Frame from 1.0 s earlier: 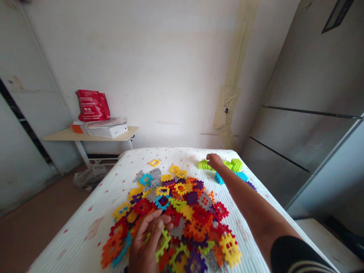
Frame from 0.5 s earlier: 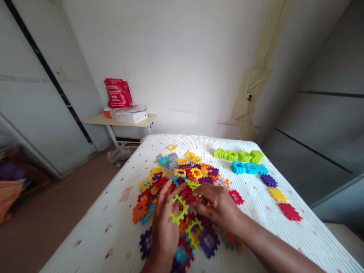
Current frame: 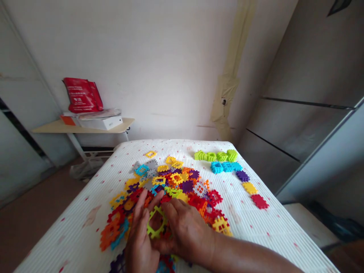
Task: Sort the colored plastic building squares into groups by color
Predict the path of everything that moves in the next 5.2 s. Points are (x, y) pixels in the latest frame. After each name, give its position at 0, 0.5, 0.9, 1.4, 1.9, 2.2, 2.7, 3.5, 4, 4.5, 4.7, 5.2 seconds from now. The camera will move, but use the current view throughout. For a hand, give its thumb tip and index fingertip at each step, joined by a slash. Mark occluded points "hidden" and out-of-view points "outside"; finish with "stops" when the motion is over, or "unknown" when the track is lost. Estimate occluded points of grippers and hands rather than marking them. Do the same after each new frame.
lime green open-frame square: (157, 222) (158, 222) (162, 214) (163, 201) (164, 202) (166, 199) (164, 199) (203, 155) (216, 154) (215, 155) hidden hidden
left hand: (146, 209)/(143, 195) (149, 210)/(144, 195) (155, 209)/(148, 194) (155, 208)/(151, 206) (159, 211)/(155, 209) (159, 210)/(157, 207) (157, 208)/(155, 208) (143, 213)/(140, 209) unknown
right hand: (156, 246)/(161, 218) (158, 241)/(160, 218) (164, 228)/(159, 206) (174, 206)/(168, 189) (165, 216)/(167, 198) (173, 207)/(165, 193) (174, 205)/(170, 196) (208, 161)/(206, 158) (217, 156)/(215, 154) (217, 156)/(215, 154) (216, 151)/(215, 150) (215, 197)/(212, 195)

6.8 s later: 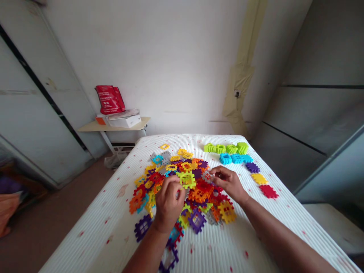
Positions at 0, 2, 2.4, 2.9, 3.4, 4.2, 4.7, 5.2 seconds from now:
lime green window square: (187, 180) (222, 147) hidden hidden hidden hidden hidden hidden
lime green toothed square: (183, 177) (183, 177) (183, 177) (186, 178) (181, 175) (172, 192) (196, 154) (209, 145)
left hand: (179, 186)/(183, 190) (150, 190)/(149, 186) (165, 194)/(169, 191) (181, 182)/(185, 180) (175, 177)/(178, 174) (171, 184)/(168, 173) (158, 180)/(154, 173) (149, 182)/(147, 178)
right hand: (212, 178)/(212, 176) (223, 149)/(221, 142) (215, 157)/(212, 155) (219, 178)/(216, 177) (217, 178)/(216, 179) (179, 193)/(174, 189) (199, 158)/(196, 154) (213, 146)/(211, 143)

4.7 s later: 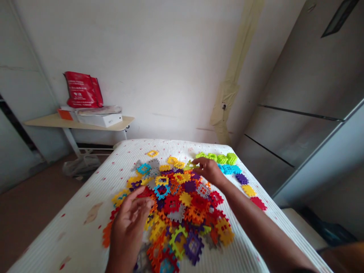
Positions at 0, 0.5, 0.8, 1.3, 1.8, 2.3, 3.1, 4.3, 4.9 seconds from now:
lime green toothed square: (192, 165) (201, 155) (201, 154) (201, 154) hidden hidden hidden hidden hidden
left hand: (152, 201)/(143, 189) (138, 202)/(133, 196) (136, 202)/(132, 197) (137, 203)/(132, 197) (122, 213)/(126, 209) (140, 221)/(140, 214) (142, 219)/(141, 218) (166, 226)/(160, 224) (168, 235)/(165, 228)
right hand: (196, 170)/(192, 165) (206, 155)/(203, 153) (205, 155)/(203, 153) (206, 155)/(204, 153) (209, 166)/(207, 165) (216, 192)/(214, 189) (215, 191)/(213, 189) (215, 191)/(213, 192) (215, 190)/(213, 193)

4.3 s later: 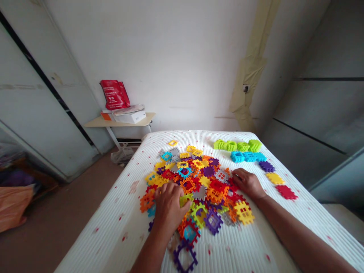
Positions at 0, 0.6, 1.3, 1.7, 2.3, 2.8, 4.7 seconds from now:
lime green four-pane square: (186, 200) (190, 201) (185, 188) (184, 184) (192, 188) (194, 194) (245, 143)
left hand: (187, 201)/(182, 199) (190, 208)/(187, 203) (180, 190)/(180, 189) (181, 189)/(177, 180) (188, 190)/(183, 191) (188, 192)/(183, 190) unknown
right hand: (233, 176)/(231, 177) (234, 175)/(231, 178) (234, 175)/(232, 177) (232, 173)/(230, 174) (196, 199)/(193, 178) (201, 202)/(195, 186) (242, 142)/(243, 141)

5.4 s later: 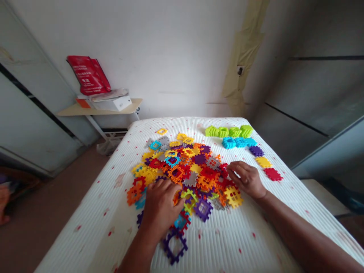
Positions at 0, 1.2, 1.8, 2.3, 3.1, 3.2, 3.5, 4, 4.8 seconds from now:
lime green arch square: (189, 199) (184, 181) (185, 182) (227, 127) (224, 129) (223, 130) hidden hidden hidden
left hand: (181, 196)/(181, 194) (178, 183)/(174, 187) (182, 185)/(178, 188) (177, 181)/(173, 180) (177, 181)/(174, 182) (177, 181)/(174, 182) (192, 199)/(197, 200) (201, 206)/(208, 203) (200, 204)/(209, 200)
right hand: (230, 173)/(226, 171) (222, 173)/(218, 170) (187, 191)/(181, 177) (228, 131)/(226, 124) (225, 132)/(223, 127) (225, 132)/(223, 127) (226, 128)/(223, 126) (236, 164)/(231, 163) (233, 165)/(229, 165)

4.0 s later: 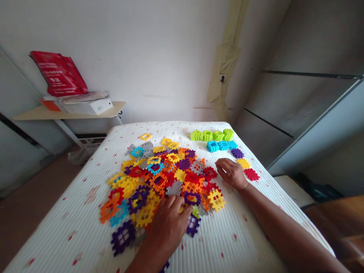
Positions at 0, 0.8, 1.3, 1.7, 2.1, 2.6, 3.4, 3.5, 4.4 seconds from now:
lime green toothed square: (196, 212) (198, 203) (166, 186) (170, 191) (174, 197) (168, 186) (196, 132) (196, 132) hidden
left hand: (185, 214)/(192, 210) (183, 213)/(191, 207) (157, 193)/(153, 182) (165, 198)/(163, 192) (165, 197)/(164, 198) (160, 192)/(157, 189) (142, 189)/(142, 188) (142, 189)/(142, 188) (119, 186)/(116, 179)
right hand: (219, 167)/(215, 166) (216, 169)/(213, 169) (190, 182)/(186, 179) (177, 188)/(173, 187) (174, 198)/(169, 189) (173, 187)/(168, 177) (200, 131)/(198, 129) (200, 132)/(198, 130) (140, 171)/(137, 163)

